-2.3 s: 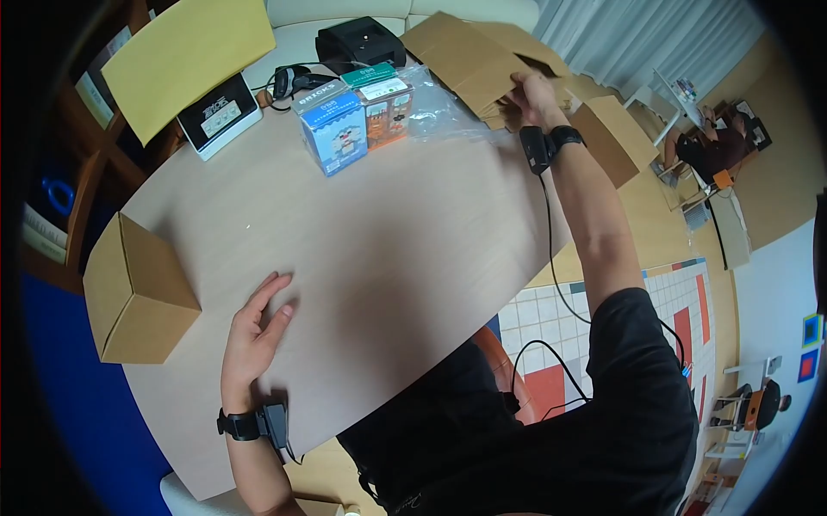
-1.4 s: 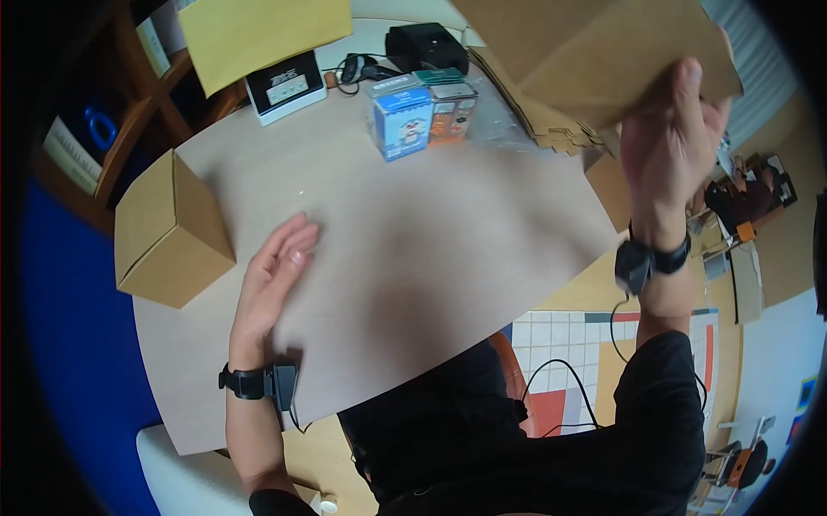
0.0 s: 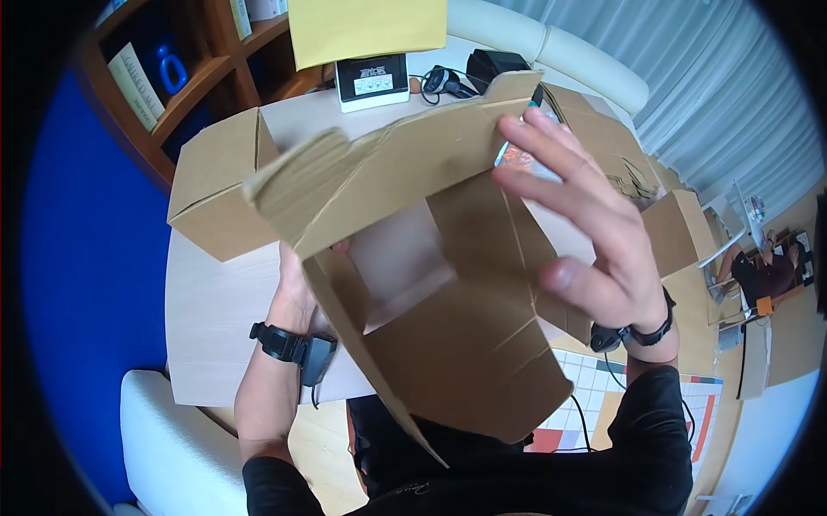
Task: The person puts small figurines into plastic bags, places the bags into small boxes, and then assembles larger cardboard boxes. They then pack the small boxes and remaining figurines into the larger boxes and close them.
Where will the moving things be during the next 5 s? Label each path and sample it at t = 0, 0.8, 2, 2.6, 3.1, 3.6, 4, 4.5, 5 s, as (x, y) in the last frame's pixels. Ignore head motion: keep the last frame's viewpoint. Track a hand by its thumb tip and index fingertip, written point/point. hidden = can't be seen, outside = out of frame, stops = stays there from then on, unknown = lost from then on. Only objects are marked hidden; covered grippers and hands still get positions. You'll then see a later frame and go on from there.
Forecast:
brown cardboard box: (420, 264) (402, 229) (434, 224) (436, 232) (433, 250) (427, 259) (412, 258) (392, 241) (394, 248)
left hand: (306, 212)/(327, 212) (311, 198)/(292, 167) (387, 219)/(390, 181) (280, 203)/(344, 249) (289, 191)/(335, 251) (386, 212)/(367, 222) (379, 194)/(353, 207) (363, 193)/(357, 188) (363, 192)/(361, 191)
right hand: (544, 296)/(507, 183) (435, 244)/(418, 207) (491, 229)/(482, 179) (513, 183)/(518, 197) (568, 260)/(529, 219) (519, 297)/(491, 246) (484, 348)/(461, 329) (443, 263)/(432, 224) (440, 293)/(436, 243)

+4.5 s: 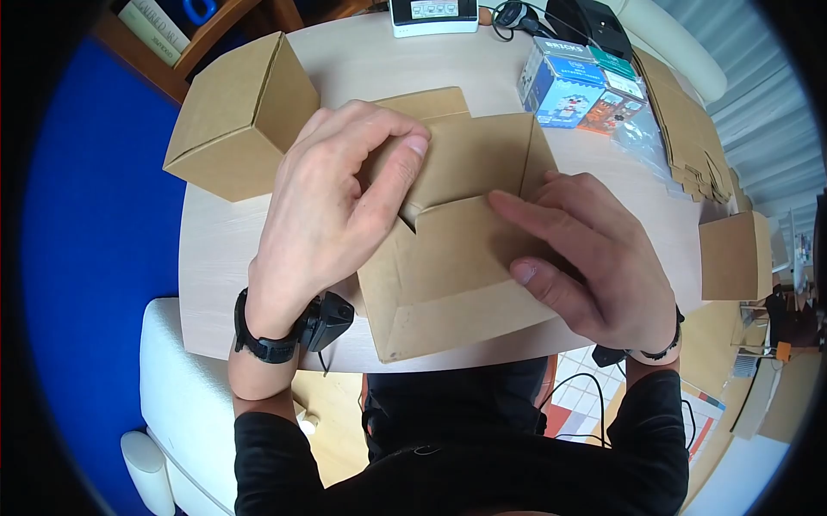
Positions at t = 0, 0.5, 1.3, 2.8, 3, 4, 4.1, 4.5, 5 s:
brown cardboard box: (452, 226) (453, 235) (464, 229) (481, 153) (461, 166) (471, 208) (467, 209) (460, 307) (474, 280)
blue figurine box: (561, 89) (561, 89) (561, 89) (561, 89) (561, 89) (606, 56) (629, 45) (562, 176) (437, 219)
left hand: (417, 149)/(409, 139) (417, 149)/(413, 143) (345, 107)/(360, 168) (393, 134)/(371, 43) (338, 102)/(316, 26) (375, 159)/(377, 108) (381, 169)/(386, 125) (411, 163)/(421, 147) (414, 157)/(419, 144)
right hand: (519, 270)/(511, 211) (506, 309)/(512, 236) (538, 177)/(556, 182) (566, 114)/(578, 62) (571, 125)/(573, 90) (621, 73)/(628, 51) (660, 66)/(661, 45) (615, 181)/(610, 83) (614, 99)/(631, 73)

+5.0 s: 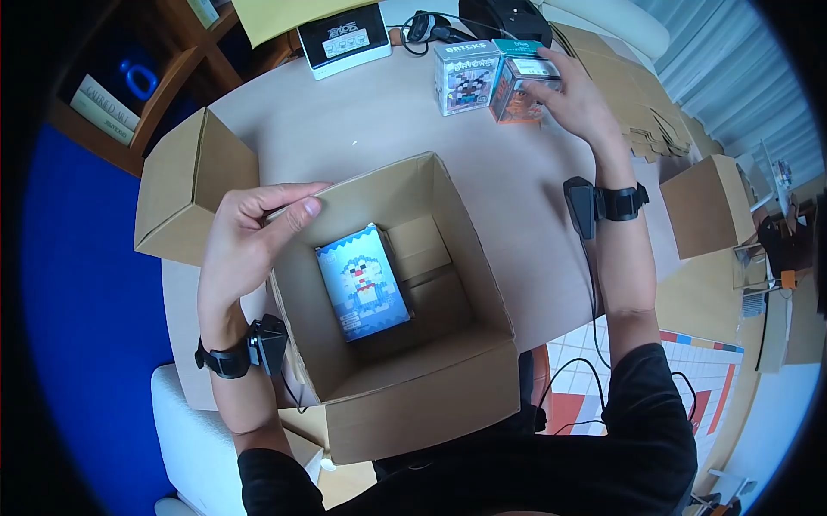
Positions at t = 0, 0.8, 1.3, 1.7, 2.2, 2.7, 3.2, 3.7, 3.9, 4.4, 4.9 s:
brown cardboard box: (401, 303) (410, 285) (417, 290) (405, 265) (390, 266) (368, 260) (370, 249) (337, 271) (330, 265) (399, 232) (390, 237)
orange figurine box: (523, 90) (514, 95) (406, 230) (406, 230) (406, 230) (406, 230) (406, 230) (406, 230) (406, 230) hidden hidden
left hand: (318, 205)/(325, 190) (312, 191)/(318, 180) (275, 154)/(319, 158) (307, 185)/(279, 114) (287, 186)/(296, 150) (234, 189)/(281, 170) (243, 200)/(266, 195) (79, 271)/(142, 184) (118, 286)/(188, 156) (303, 304)/(303, 192) (307, 305)/(308, 191)
right hand: (528, 85)/(542, 53) (527, 73)/(528, 48) (447, 129)/(423, 77) (467, 152)/(460, 109) (446, 180)/(413, 119) (481, 341)/(411, 258) (461, 276)/(395, 150) (459, 278)/(416, 193) (454, 278)/(406, 157) (522, 286)/(461, 115) (479, 322)/(449, 160)

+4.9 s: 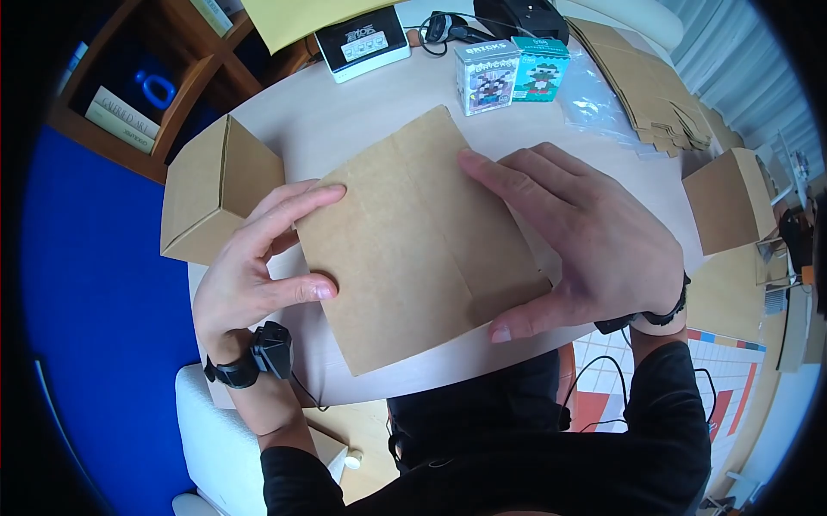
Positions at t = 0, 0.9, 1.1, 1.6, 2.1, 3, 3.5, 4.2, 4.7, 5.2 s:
brown cardboard box: (420, 239) (315, 178) (262, 165) (265, 150) stops
brown cardboard box: hidden hidden hidden hidden (639, 75) (642, 75) (663, 46) (564, 253) (446, 291) (422, 264)
left hand: (339, 306)/(337, 195) (336, 265)/(323, 198) (313, 237)/(287, 178) (312, 221)/(299, 163) (397, 256)/(385, 213) (408, 258)/(392, 207) (410, 260)/(393, 209) (423, 303)/(322, 165) (322, 238)/(309, 155) (225, 176)/(271, 202)
right hand: (508, 321)/(476, 163) (403, 229)/(380, 147) (354, 195)/(325, 134) (405, 170)/(391, 96) (626, 112)/(658, 104) (674, 104)/(675, 100) (731, 27)/(728, 19) unknown

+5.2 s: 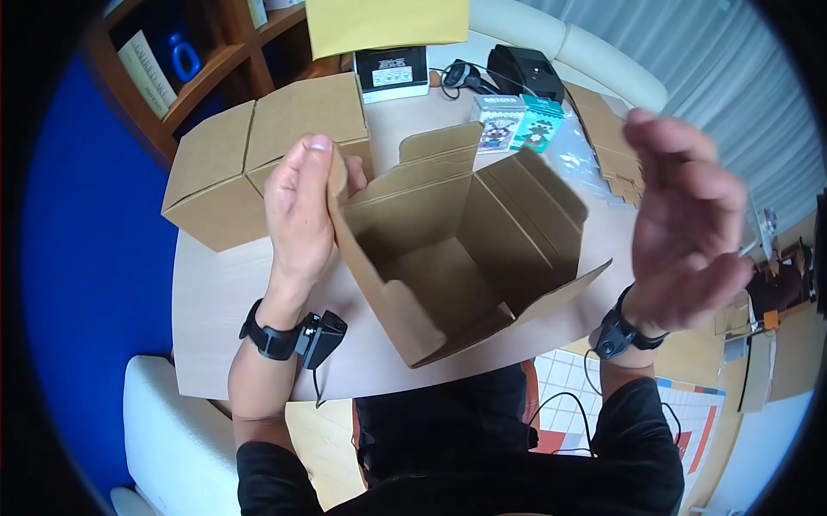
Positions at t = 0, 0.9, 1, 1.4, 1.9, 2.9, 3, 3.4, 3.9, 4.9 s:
brown cardboard box: (459, 245) (456, 256) (453, 260) (455, 262) (474, 269) (466, 258) (465, 260) (474, 250) (469, 200) (483, 221)
left hand: (316, 136)/(343, 172) (359, 189)/(364, 212) (378, 192)/(376, 205) (412, 235)/(420, 195) (414, 242)/(431, 188) (398, 185)/(410, 181) (390, 203)/(399, 203) (406, 250)/(426, 183) (401, 216)/(388, 121) (427, 260)/(450, 220)
right hand: (739, 307)/(676, 158) (559, 379)/(522, 316) (555, 362)/(505, 286) (591, 358)/(487, 228) (572, 335)/(572, 275) (537, 242)/(532, 199) (531, 231)/(522, 186) (549, 154)/(540, 137) (517, 176)/(513, 160) (496, 211)/(488, 182)

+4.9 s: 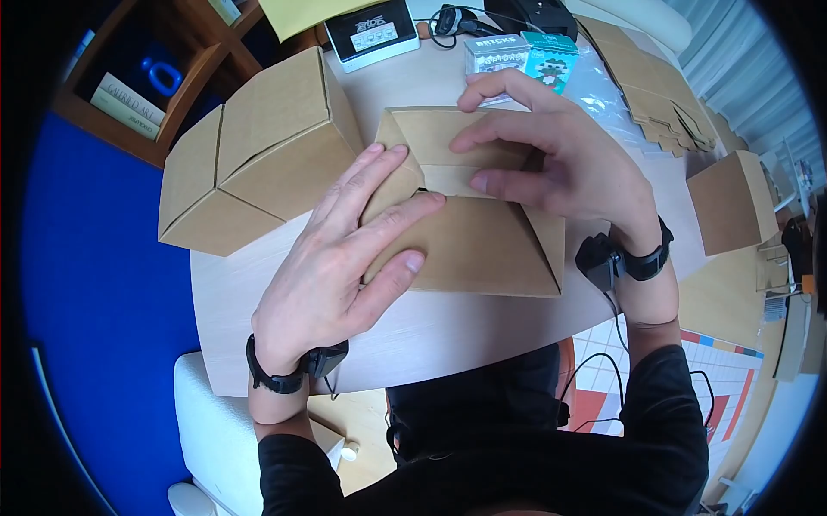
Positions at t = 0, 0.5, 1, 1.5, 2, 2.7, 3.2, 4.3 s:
brown cardboard box: (468, 206) (470, 204) (466, 207) (466, 202) (472, 190) (443, 180) (450, 178) (455, 192)
green figurine box: (549, 62) (549, 62) (549, 62) (549, 62) (549, 62) (549, 62) (547, 61) (599, 48)
left hand: (404, 261)/(428, 207) (426, 283)/(424, 205) (426, 309)/(419, 192) (367, 200)/(362, 190) (372, 309)/(327, 147) (292, 152)/(301, 105) (304, 211)/(328, 138) (314, 238)/(365, 169)
right hand: (490, 185)/(474, 151) (484, 180)/(458, 142) (487, 181)/(467, 147) (528, 109)/(548, 146) (573, 201)/(562, 134) (549, 78)/(549, 79) (545, 69)/(558, 28) (650, 1)/outside

